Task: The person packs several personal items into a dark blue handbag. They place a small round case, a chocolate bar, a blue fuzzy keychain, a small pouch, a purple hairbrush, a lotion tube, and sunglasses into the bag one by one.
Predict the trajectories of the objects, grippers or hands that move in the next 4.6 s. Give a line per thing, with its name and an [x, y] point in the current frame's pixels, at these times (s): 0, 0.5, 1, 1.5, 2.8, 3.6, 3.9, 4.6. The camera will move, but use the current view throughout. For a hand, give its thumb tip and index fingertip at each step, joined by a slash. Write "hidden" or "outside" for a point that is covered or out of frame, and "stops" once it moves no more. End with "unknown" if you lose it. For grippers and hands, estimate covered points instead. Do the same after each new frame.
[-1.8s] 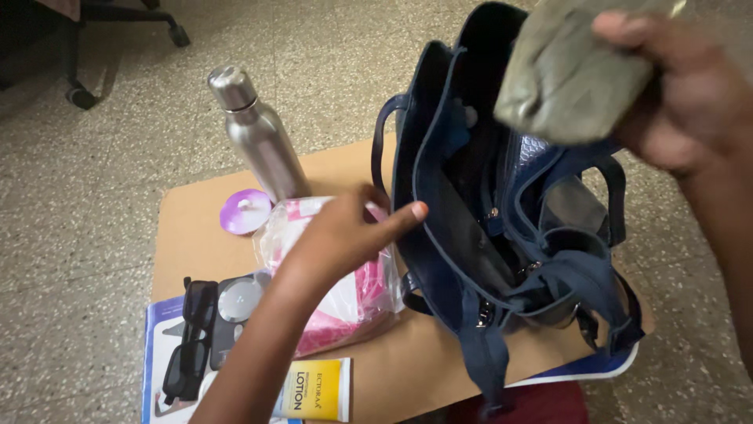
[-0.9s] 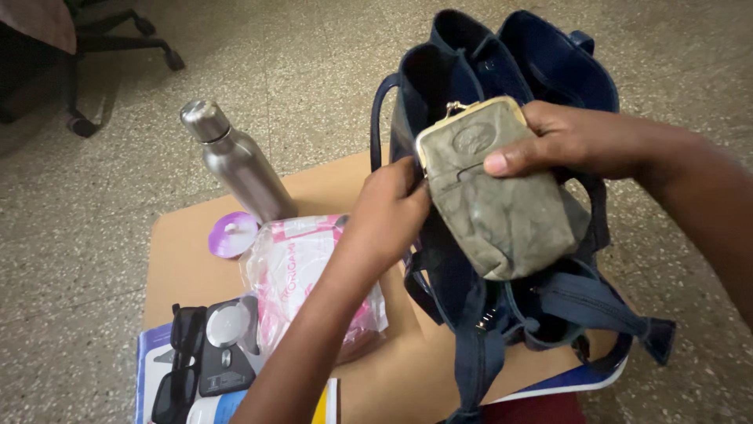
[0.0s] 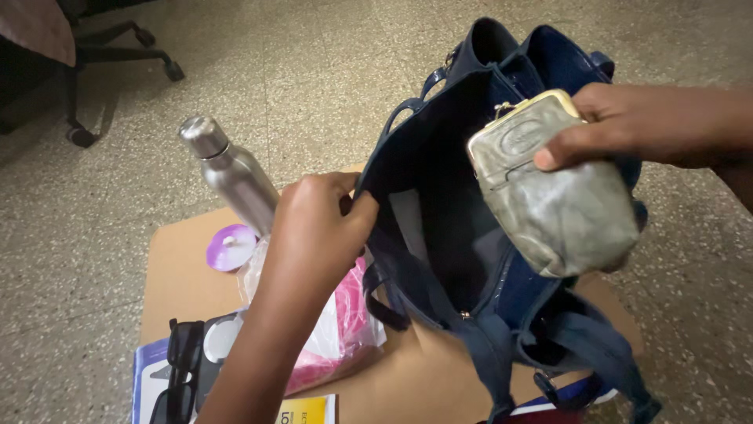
olive green clasp pouch: [551, 185] [460, 170] hidden hidden hidden hidden hidden hidden
dark blue handbag: [494, 212] [507, 208] [497, 201] [496, 196] [515, 184] [490, 190] [501, 196] [510, 179]
left hand: [368, 194]/[365, 186] [385, 173]/[379, 180] [390, 169]/[382, 191] [398, 170]/[383, 192] [437, 144]/[435, 139] [453, 148]/[440, 129] [496, 145]/[483, 127] [404, 139]/[390, 142]
right hand: [550, 162]/[557, 151] [448, 144]/[452, 96] [409, 157]/[411, 151] [434, 149]/[436, 144] [513, 86]/[525, 15] [551, 130]/[551, 131] [498, 128]/[514, 139] [581, 103]/[579, 111]

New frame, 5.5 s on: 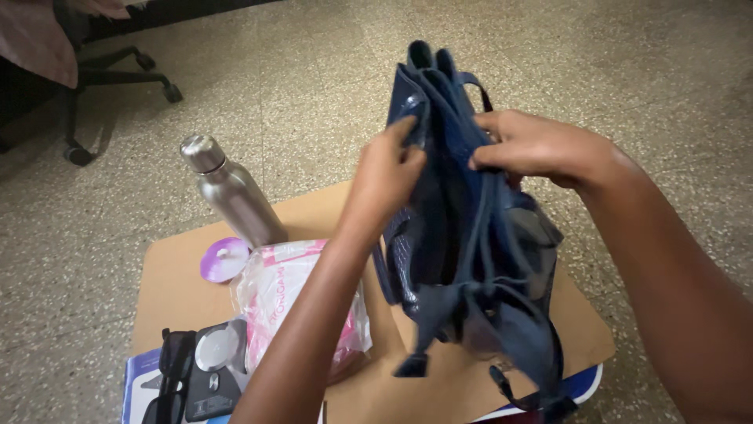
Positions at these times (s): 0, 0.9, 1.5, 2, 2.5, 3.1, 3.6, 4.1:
dark blue handbag: [468, 206] [474, 192] [468, 194] stops
left hand: [418, 146]/[411, 117] [423, 149]/[413, 136] [399, 143]/[398, 143] [278, 231]/[273, 215] [220, 264]/[214, 255] [220, 273]/[218, 263] [223, 281]/[224, 257] [241, 283]/[219, 244]
right hand: [468, 162]/[464, 153] [491, 140]/[481, 112] [467, 133]/[484, 81] [326, 350]/[328, 260] [243, 310]/[234, 285] [259, 292]/[248, 281] stops

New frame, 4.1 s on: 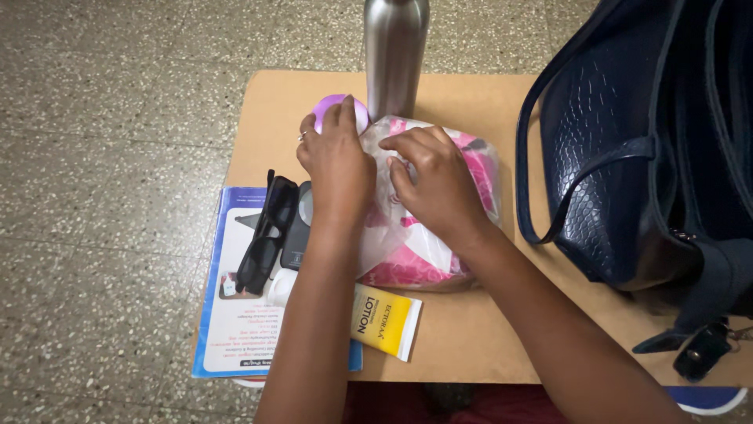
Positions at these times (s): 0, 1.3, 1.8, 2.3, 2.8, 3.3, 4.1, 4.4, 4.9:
round purple hairbrush: [339, 114] [324, 120] [384, 119] [412, 127] [422, 124] [418, 135] [421, 120] [481, 81] outside
left hand: [356, 151]/[347, 98] [325, 133]/[333, 104] [368, 100]/[364, 87] [403, 114]/[395, 96] [383, 105]/[396, 102] [402, 130]/[404, 124] [405, 124]/[402, 101] [468, 97]/[468, 62] [747, 15]/outside
right hand: [392, 163]/[384, 148] [394, 162]/[384, 145] [408, 149]/[403, 130] [438, 102]/[426, 89] [442, 119]/[440, 105] [439, 130]/[437, 114] [466, 289]/[463, 212] [722, 233]/[704, 177] outside

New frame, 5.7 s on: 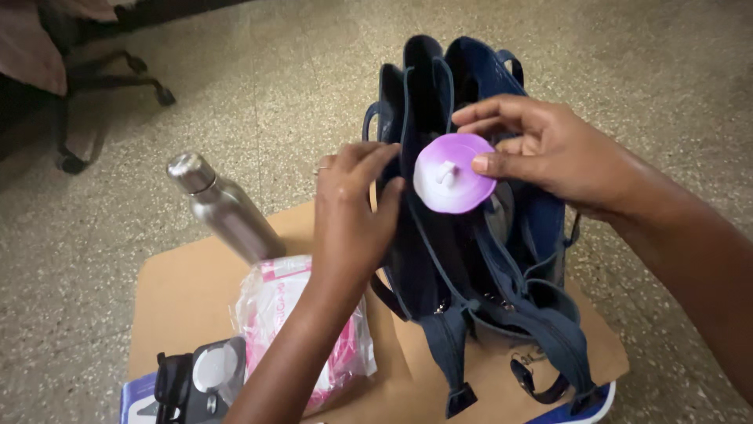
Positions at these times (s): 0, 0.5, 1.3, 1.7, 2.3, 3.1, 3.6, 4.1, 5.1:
dark blue handbag: [476, 212] [470, 210] [468, 195] [468, 202] [464, 213] [469, 209] [465, 212] [460, 205] [450, 204]
round purple hairbrush: [454, 173] [465, 170] [492, 193] [447, 163] [436, 180] [414, 171] [443, 182] [459, 205] hidden
left hand: [397, 184]/[395, 145] [406, 215]/[371, 166] [370, 222]/[346, 167] [401, 211]/[356, 167] [384, 217]/[363, 173] [430, 223]/[393, 183] [401, 216]/[399, 196] [362, 233]/[363, 195] [360, 231]/[362, 191]
right hand: [473, 166]/[457, 121] [458, 171]/[445, 142] [499, 194]/[472, 166] [446, 163]/[428, 136] [436, 188]/[430, 152] [420, 187]/[421, 156] [457, 191]/[462, 162] [470, 206]/[454, 185] [401, 198]/[396, 181]

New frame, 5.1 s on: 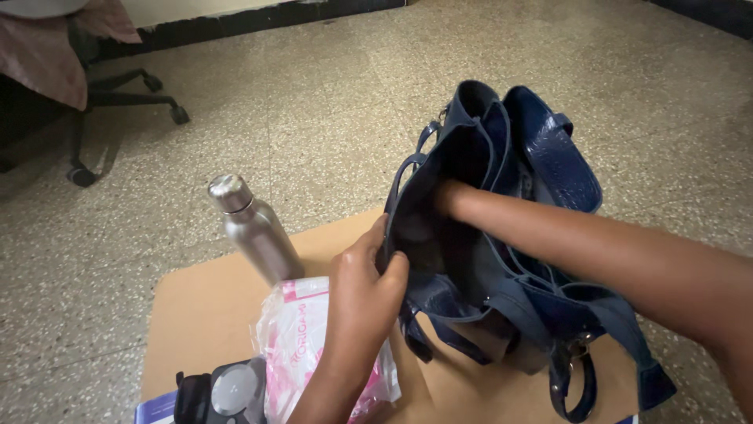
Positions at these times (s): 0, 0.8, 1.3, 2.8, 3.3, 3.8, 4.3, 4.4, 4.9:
dark blue handbag: [492, 236] [494, 239] [491, 240] [502, 241] [497, 249] [495, 261] stops
left hand: [398, 256]/[398, 217] [403, 255]/[392, 217] [398, 255]/[392, 217] [410, 245]/[401, 210] [385, 247]/[391, 238] [304, 303]/[300, 286] [246, 322]/[247, 304] [237, 331]/[238, 313] [243, 346]/[247, 331]
right hand: [417, 222]/[412, 205] [450, 268]/[427, 256] [444, 268]/[425, 256] [418, 231]/[414, 223] [445, 274]/[436, 227] [329, 408]/[318, 347] [267, 356]/[250, 331] [265, 359]/[249, 340] [259, 385]/[245, 376]

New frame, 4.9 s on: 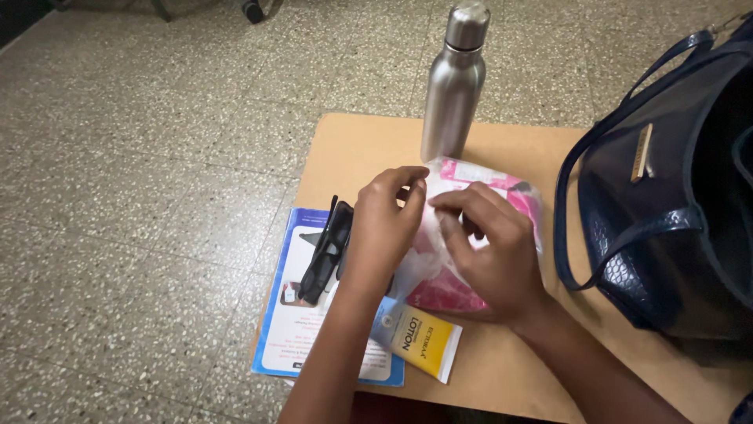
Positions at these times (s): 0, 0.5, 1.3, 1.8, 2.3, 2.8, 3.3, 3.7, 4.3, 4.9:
dark blue handbag: [676, 194] [676, 194] [676, 194] [676, 194] [676, 194] [676, 194] [676, 194] [676, 194] [676, 194] outside
yellow and blue lotion tube: [402, 331] [376, 314] [499, 215] [553, 199] [493, 169] [481, 221] [594, 144] outside outside [723, 159]
left hand: [421, 183]/[422, 174] [403, 190]/[406, 179] [427, 165]/[440, 159] [538, 236]/[528, 173] [442, 149]/[442, 142] [445, 150]/[459, 129] [583, 38]/[603, 23] outside [709, 115]/[656, 62] [699, 123]/[688, 120]
right hand: [441, 217]/[434, 202] [395, 333]/[390, 295] [507, 225]/[497, 166] [559, 160]/[554, 159] [566, 162]/[542, 167] [499, 216]/[501, 209] outside outside outside [726, 141]/[737, 94]

